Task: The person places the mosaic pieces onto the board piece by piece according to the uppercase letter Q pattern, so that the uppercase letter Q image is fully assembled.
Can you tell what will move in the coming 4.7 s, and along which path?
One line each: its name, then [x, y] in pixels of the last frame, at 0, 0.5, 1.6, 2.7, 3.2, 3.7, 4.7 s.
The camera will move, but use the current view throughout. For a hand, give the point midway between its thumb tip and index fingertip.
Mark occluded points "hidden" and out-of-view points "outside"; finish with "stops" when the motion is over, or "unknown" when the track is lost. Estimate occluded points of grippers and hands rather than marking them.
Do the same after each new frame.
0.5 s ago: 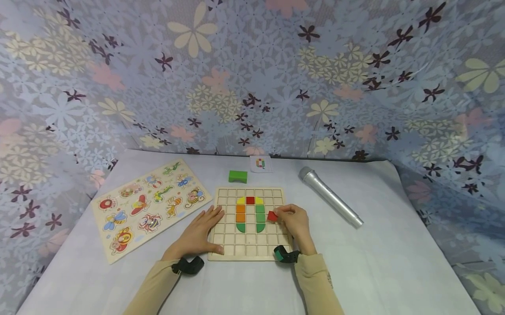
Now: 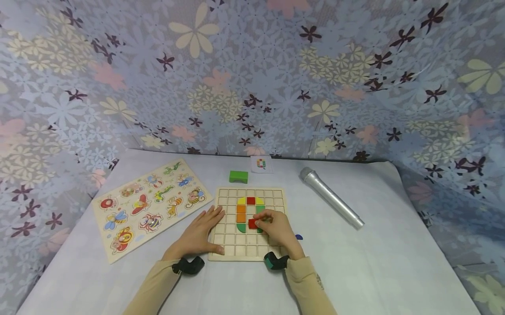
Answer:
dark blue mosaic piece: [299, 237] hidden [297, 215] [297, 215] [283, 220] [270, 235] [261, 238]
right hand: [262, 220] [268, 216] [303, 210] [304, 211] [289, 218] [275, 232] [266, 235]

